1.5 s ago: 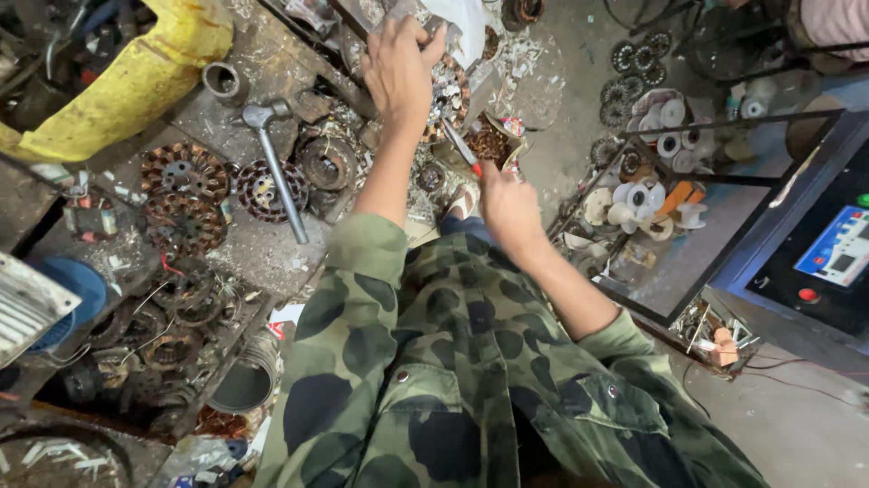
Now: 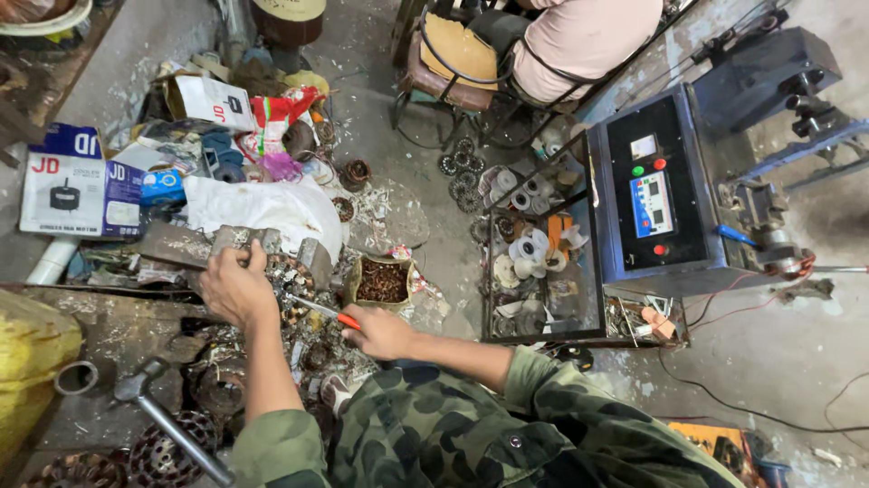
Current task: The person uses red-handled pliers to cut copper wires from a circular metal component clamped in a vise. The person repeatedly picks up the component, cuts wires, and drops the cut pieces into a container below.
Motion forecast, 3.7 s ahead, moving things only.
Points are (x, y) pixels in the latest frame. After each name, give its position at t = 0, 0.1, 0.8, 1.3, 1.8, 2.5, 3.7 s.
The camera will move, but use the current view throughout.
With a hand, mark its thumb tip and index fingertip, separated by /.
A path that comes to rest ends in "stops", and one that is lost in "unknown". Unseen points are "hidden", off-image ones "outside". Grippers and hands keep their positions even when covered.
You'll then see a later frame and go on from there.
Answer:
red-handled long-nose pliers: (339, 317) (336, 319) (326, 303) (335, 315) (332, 332) (308, 325) (325, 291)
left hand: (256, 244)/(242, 257) (252, 243)/(239, 256) (244, 233)/(232, 246) (237, 249)/(216, 255) (230, 243)/(218, 261) (238, 246)/(228, 264) (239, 239)/(229, 255)
right hand: (344, 331)/(345, 316) (345, 330)/(342, 313) (329, 309)/(332, 322) (337, 318)/(335, 313) (341, 341)/(335, 348) (312, 336)/(315, 340) (338, 288)/(322, 277)

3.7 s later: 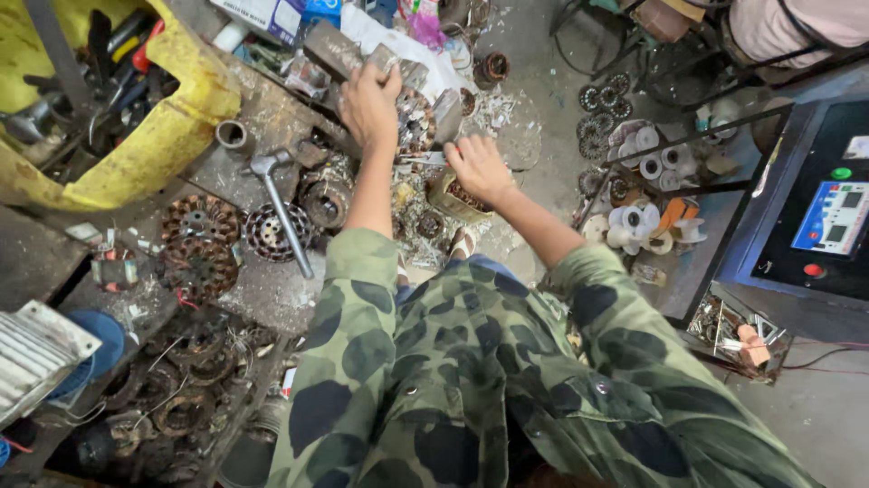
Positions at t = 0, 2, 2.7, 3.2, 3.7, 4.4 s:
red-handled long-nose pliers: (445, 159) (558, 247) (475, 196) (461, 186) (445, 179) (457, 177)
left hand: (398, 66)/(383, 79) (358, 97)/(347, 104) (373, 86)/(353, 87) (376, 86)/(364, 93) (376, 84)/(366, 91) (403, 74)/(395, 75)
right hand: (459, 163)/(450, 144) (539, 235)/(537, 239) (479, 208)/(479, 204) (468, 199)/(474, 192) (456, 187)/(459, 177) (461, 192)/(466, 179)

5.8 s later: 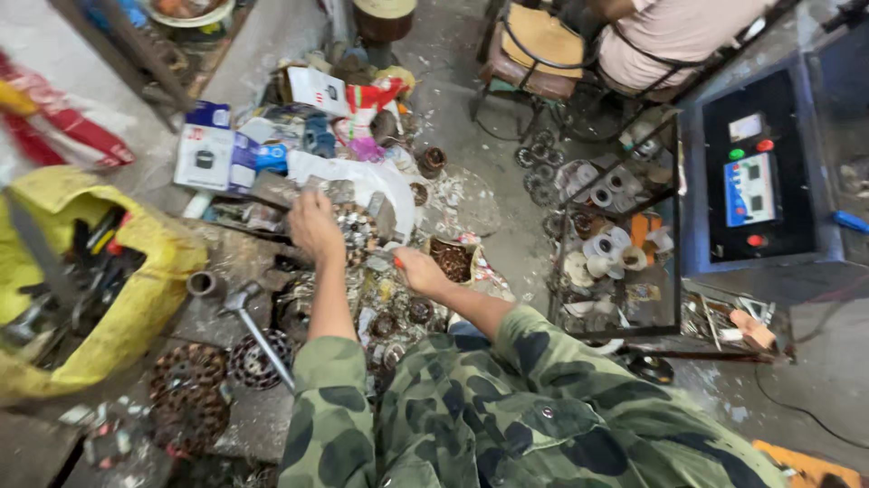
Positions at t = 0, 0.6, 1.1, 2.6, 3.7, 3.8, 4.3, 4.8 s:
red-handled long-nose pliers: (395, 260) (405, 258) (409, 264) (396, 271) (519, 316) (529, 317) (493, 278) (414, 282)
left hand: (324, 192)/(318, 198) (338, 209)/(320, 216) (338, 210)/(325, 215) (338, 206)/(330, 219) (341, 223)/(332, 236) (340, 225)/(331, 239) (332, 224)/(326, 238) (340, 216)/(333, 229)
right hand: (400, 265)/(398, 256) (406, 263)/(414, 258) (404, 267)/(408, 262) (394, 271)/(398, 282) (499, 306)/(501, 304) (512, 309)/(514, 308) (484, 277)/(483, 278) (421, 289)/(423, 281)

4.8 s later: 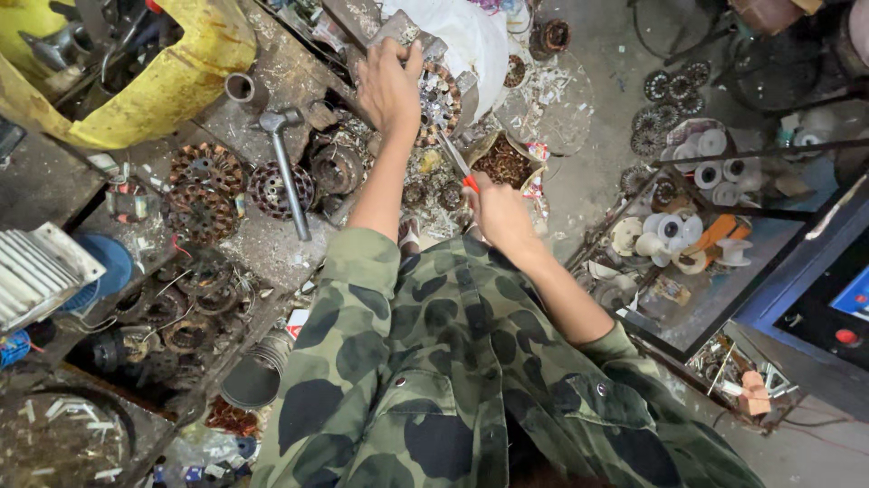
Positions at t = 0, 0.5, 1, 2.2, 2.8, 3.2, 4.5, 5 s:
red-handled long-nose pliers: (467, 176) (487, 155) (486, 158) (474, 162) (469, 165) (467, 159) (448, 155) (463, 142)
left hand: (417, 47)/(402, 60) (461, 31)/(444, 41) (461, 32)/(444, 42) (435, 38)/(422, 51) (436, 45)/(422, 49) (445, 33)/(429, 45) (433, 24)/(418, 35) (378, 66)/(379, 52)
right hand: (470, 189)/(477, 180) (497, 180)/(500, 172) (489, 186)/(500, 170) (465, 177)/(471, 177) (462, 174)/(462, 166) (465, 172)/(470, 162) (450, 151)/(443, 164) (461, 141)/(454, 153)

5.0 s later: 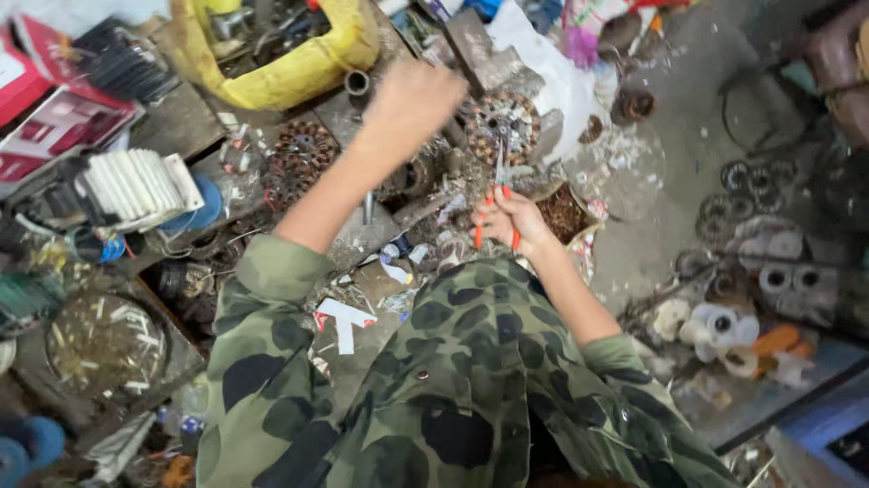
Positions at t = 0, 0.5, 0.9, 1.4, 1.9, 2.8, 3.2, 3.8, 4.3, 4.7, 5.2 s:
red-handled long-nose pliers: (497, 190) (484, 187) (479, 193) (518, 192) (471, 193) (498, 184) (519, 188) (520, 227) (591, 291) (591, 307) (555, 224)
left hand: (438, 105)/(443, 94) (670, 354)/(738, 379) (674, 383)/(710, 384) (629, 372)/(645, 378) (683, 421)/(697, 431) (521, 113)/(518, 105) (524, 118)/(520, 108) (518, 114)/(515, 102) (501, 122)/(503, 113) (485, 115)/(484, 104) (466, 92)/(454, 90)
right hand: (496, 188)/(486, 196) (486, 190)/(477, 199) (490, 195)/(480, 201) (498, 193)/(488, 198) (489, 199)/(479, 203) (498, 189)/(495, 194) (525, 205)/(524, 197) (524, 233)/(525, 218) (582, 296)/(587, 286) (583, 316)/(590, 306) (551, 227)/(552, 224)

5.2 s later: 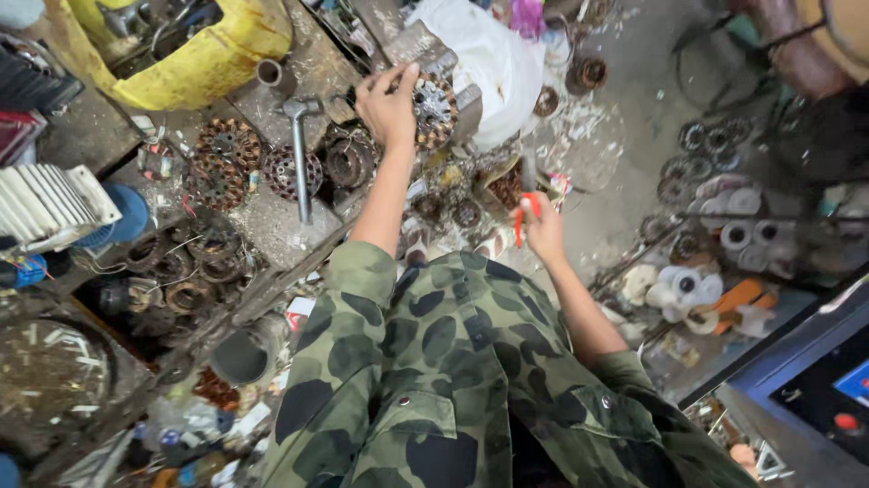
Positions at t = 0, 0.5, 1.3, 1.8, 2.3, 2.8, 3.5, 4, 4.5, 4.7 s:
red-handled long-nose pliers: (528, 198) (486, 152) (487, 149) (490, 163) (489, 182) (504, 180) (494, 186) (473, 195) (478, 192) (494, 204)
left hand: (415, 69)/(401, 68) (417, 65)/(409, 64) (425, 65)/(419, 66) (450, 75)/(446, 72) (459, 92)/(454, 84) (487, 90)/(474, 87) (462, 90)/(453, 82) (452, 97)/(438, 98) (462, 89)/(446, 86) (457, 82)/(441, 83)
right hand: (524, 201)/(525, 197) (502, 166)/(504, 157) (498, 166)/(499, 154) (497, 179)/(502, 164) (502, 205)/(498, 183) (507, 200)/(513, 181) (489, 201)/(493, 183) (471, 201)/(475, 206) (474, 204)/(476, 200) (490, 215)/(488, 211)

